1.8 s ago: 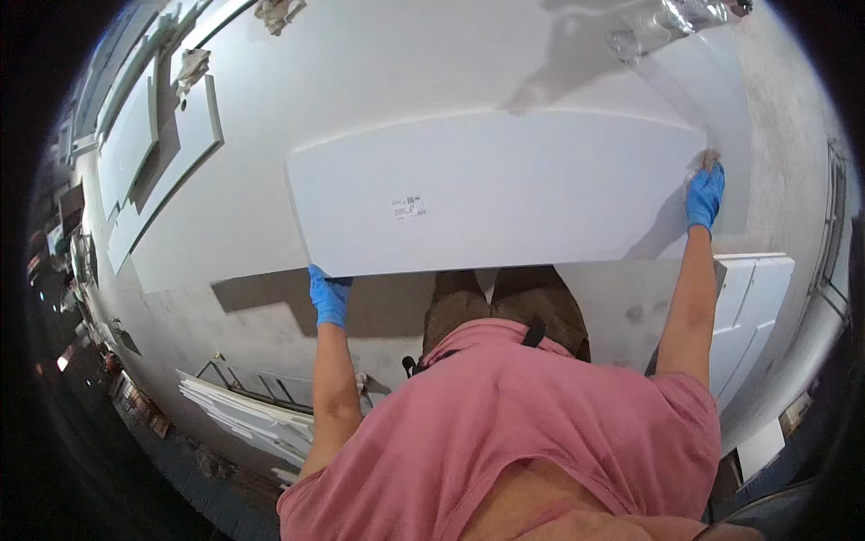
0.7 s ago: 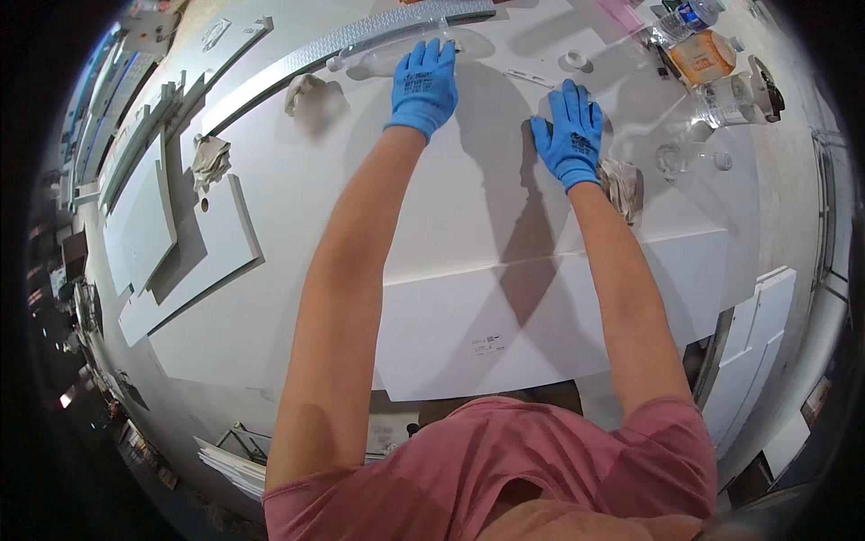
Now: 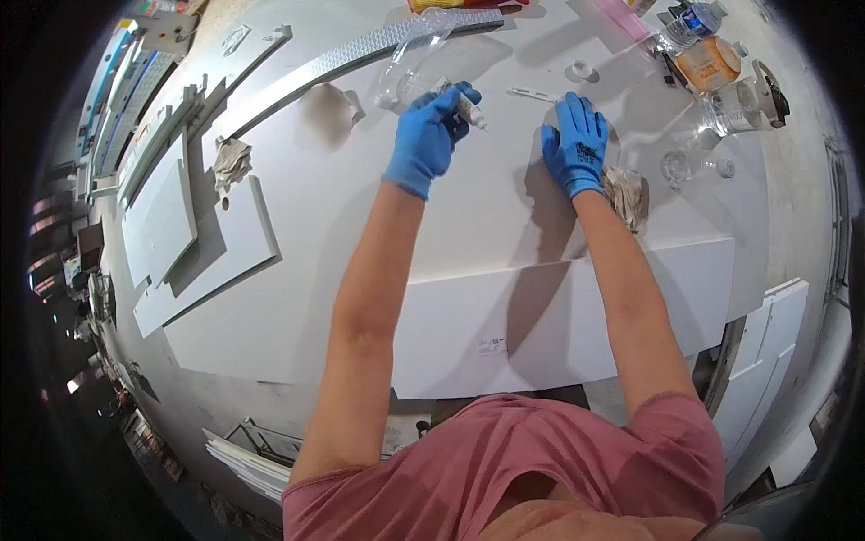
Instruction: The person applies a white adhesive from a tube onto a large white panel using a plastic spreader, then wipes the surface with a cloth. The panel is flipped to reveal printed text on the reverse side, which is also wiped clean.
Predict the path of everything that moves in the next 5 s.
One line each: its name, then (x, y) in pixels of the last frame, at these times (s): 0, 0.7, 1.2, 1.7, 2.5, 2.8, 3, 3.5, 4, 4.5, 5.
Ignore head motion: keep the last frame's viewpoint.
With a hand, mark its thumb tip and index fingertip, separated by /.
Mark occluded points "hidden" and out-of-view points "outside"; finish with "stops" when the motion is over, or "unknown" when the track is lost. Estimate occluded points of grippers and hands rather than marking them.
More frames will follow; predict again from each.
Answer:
small white adhesive tube: (462, 105) (501, 276) (535, 327) (504, 352) (518, 331) (515, 325) (509, 335) (517, 333) (524, 326) stops
white plastic spreader: (535, 95) (535, 95) (535, 95) (535, 95) hidden hidden hidden (579, 135) (574, 235) (576, 256) (579, 257)
small white tube cap: (480, 122) (546, 293) hidden hidden (563, 158) (563, 158) (563, 158) hidden hidden hidden hidden
left hand: (452, 92)/(467, 94) (495, 265)/(497, 243) (525, 323)/(534, 292) (502, 326)/(521, 337) (506, 312)/(526, 299) (512, 305)/(521, 293) (502, 319)/(509, 305) (514, 316)/(517, 304) (524, 309)/(528, 298) (523, 312)/(523, 302) (522, 312)/(522, 302)
right hand: (549, 128)/(561, 103) (535, 263)/(515, 278) (535, 317)/(532, 315) (560, 301)/(552, 304) (578, 111)/(575, 106) (574, 110)/(572, 97) (556, 113)/(555, 99) (580, 145)/(580, 136) (558, 253)/(550, 253) (557, 273)/(548, 267) (557, 277)/(549, 268)

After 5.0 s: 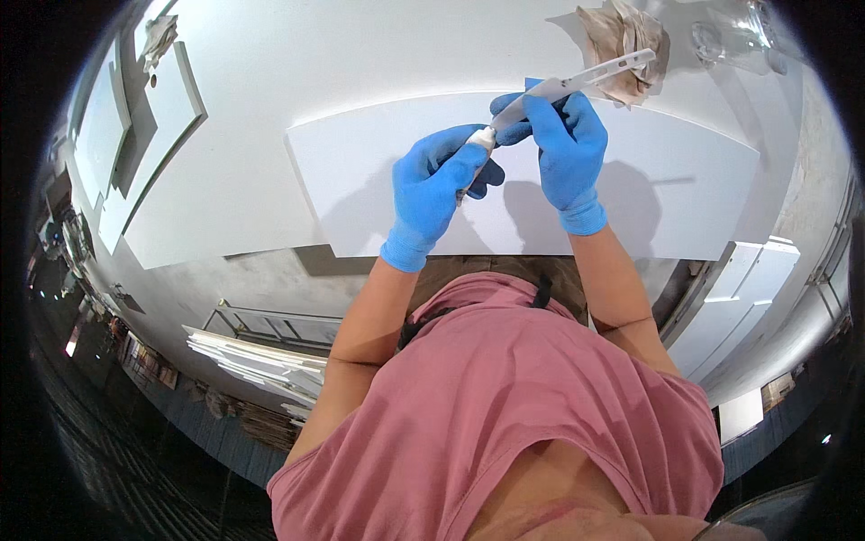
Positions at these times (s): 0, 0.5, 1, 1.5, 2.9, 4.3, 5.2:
small white adhesive tube: (474, 160) (473, 157) (470, 153) (468, 151) (440, 131) stops
white plastic spreader: (568, 85) (566, 79) (568, 75) (569, 73) (564, 168) (520, 174) (557, 100)
left hand: (479, 142)/(482, 133) (476, 141)/(480, 129) (475, 138)/(478, 130) (473, 135)/(476, 126) (441, 114)/(446, 109) (441, 116)/(448, 108) (436, 111)/(445, 99)
right hand: (533, 100)/(522, 88) (526, 102)/(522, 99) (527, 100)/(521, 98) (524, 99)/(522, 97) (540, 149)/(549, 133) (531, 155)/(520, 145) (547, 116)/(546, 114)

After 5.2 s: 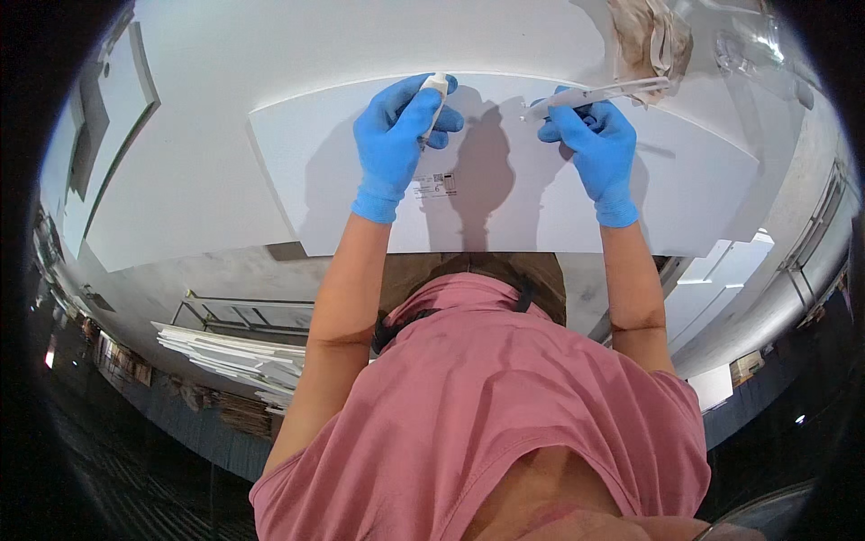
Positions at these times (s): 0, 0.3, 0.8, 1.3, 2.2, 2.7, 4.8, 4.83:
small white adhesive tube: (431, 107) (432, 111) (454, 136) (459, 138) (454, 136) (429, 131) (438, 111) (440, 110)
white plastic spreader: (592, 95) (595, 80) (589, 126) (589, 127) (559, 166) (602, 100) (650, 125) (649, 124)
left hand: (431, 91)/(440, 77) (433, 94)/(440, 79) (454, 114)/(465, 94) (457, 119)/(466, 94) (452, 114)/(465, 100) (421, 109)/(439, 92) (438, 100)/(427, 85) (440, 100)/(428, 86)
right hand: (558, 104)/(554, 101) (565, 90)/(553, 81) (530, 111)/(530, 78) (532, 115)/(534, 78) (502, 127)/(500, 104) (578, 100)/(563, 85) (622, 99)/(625, 84) (620, 99)/(625, 83)

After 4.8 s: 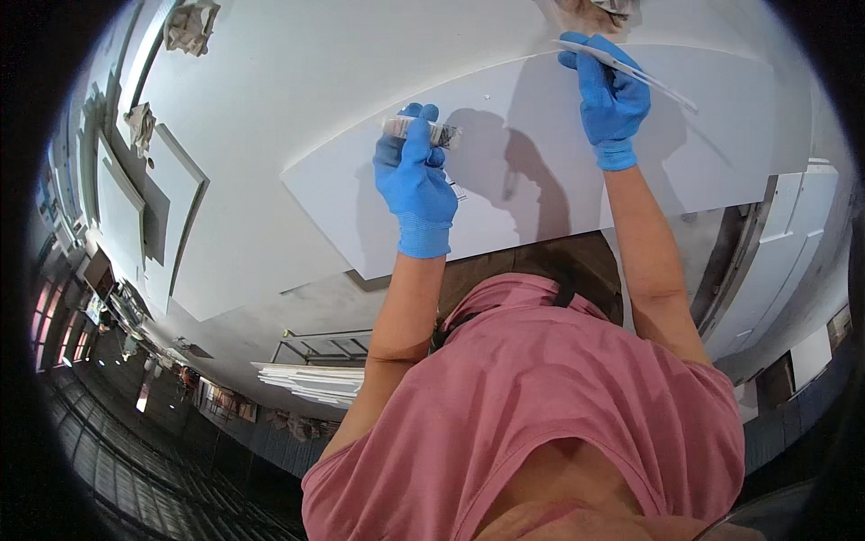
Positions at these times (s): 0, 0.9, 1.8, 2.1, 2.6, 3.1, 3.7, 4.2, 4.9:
small white adhesive tube: (422, 131) (448, 107) (453, 113) (456, 112) (371, 146) (294, 191) (303, 233) (310, 229) (303, 224)
white plastic spreader: (626, 68) (611, 78) (608, 80) (610, 81) (611, 81) (610, 73) (487, 144) (410, 186) (413, 173)
left hand: (416, 123)/(406, 113) (460, 93)/(448, 96) (461, 99)/(455, 102) (464, 100)/(455, 101) (382, 126)/(385, 131) (282, 192)/(290, 186) (271, 237)/(275, 209) (264, 244)/(274, 203) (282, 229)/(287, 193)
right hand: (585, 54)/(582, 36) (566, 59)/(563, 45) (562, 61)/(558, 47) (563, 59)/(559, 47) (564, 59)/(560, 48) (562, 55)/(559, 44) (437, 161)/(404, 142) (369, 211)/(365, 190) (400, 191)/(359, 180)

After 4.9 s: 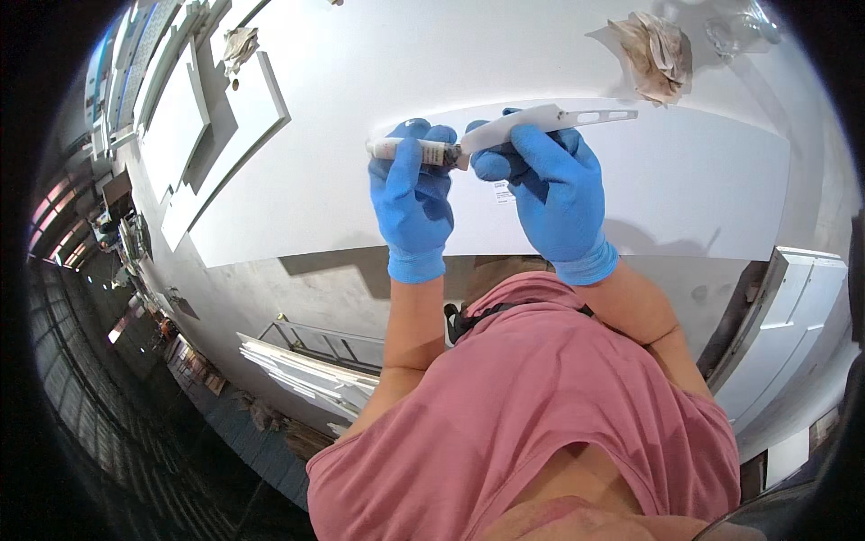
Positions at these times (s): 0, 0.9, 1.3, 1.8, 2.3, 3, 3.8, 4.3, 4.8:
crumpled off-white cloth: outside outside outside outside (317, 7) (346, 117) (377, 120) (509, 99) (635, 83)
small white adhesive tube: (416, 151) (474, 148) (368, 120) (343, 153) (322, 140) (307, 159) (322, 159) (375, 129) (399, 120)
white plastic spreader: (547, 120) (682, 67) (507, 27) outside (360, 37) outside hidden hidden hidden
left hand: (401, 145)/(409, 125) (471, 141)/(466, 128) (370, 115)/(364, 106) (343, 150)/(343, 144) (321, 136)/(322, 129) (296, 159)/(305, 147) (308, 156)/(318, 141) (357, 122)/(374, 109) (379, 113)/(395, 102)
right hand: (524, 138)/(497, 121) (655, 48)/(650, 34) (472, 22)/(463, 10) outside (351, 24)/(345, 21) (368, 10)/(385, 6) (382, 150)/(375, 140) (519, 127)/(513, 104) (640, 108)/(633, 82)

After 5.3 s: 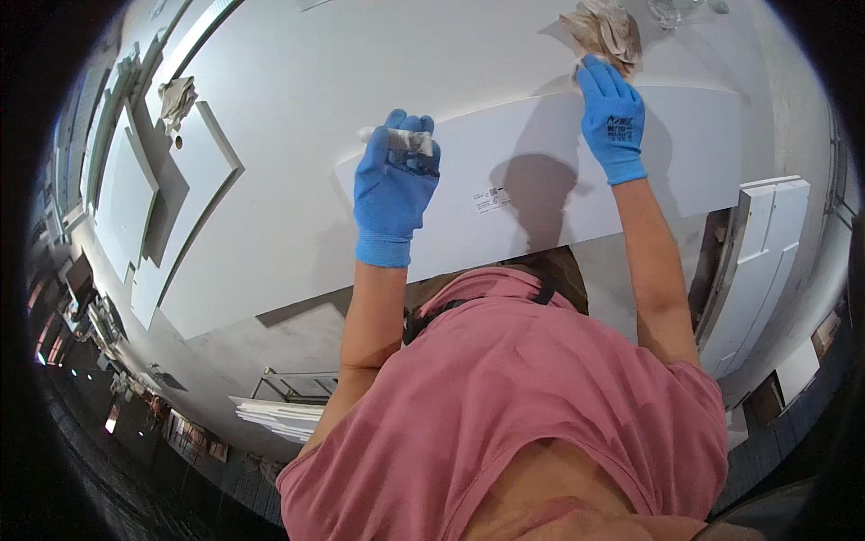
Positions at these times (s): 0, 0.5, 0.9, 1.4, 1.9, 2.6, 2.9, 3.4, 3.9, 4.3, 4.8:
small white adhesive tube: (399, 139) (498, 166) (577, 194) (573, 206) (577, 186) (580, 129) (566, 130) (562, 113) (550, 116) (547, 113) (568, 87)
left hand: (371, 135)/(391, 118) (505, 166)/(506, 142) (502, 166)/(445, 105) (432, 120)/(417, 93) (456, 107)/(446, 94) stops
right hand: (587, 89)/(579, 68) (494, 169)/(488, 122) (544, 170)/(556, 158) (550, 184)/(571, 178) (562, 170)/(564, 158) (556, 130)/(560, 125) (545, 133)/(549, 127) (551, 122)/(551, 116) (545, 126)/(546, 113) (542, 123)/(543, 110) (547, 90)/(547, 78)

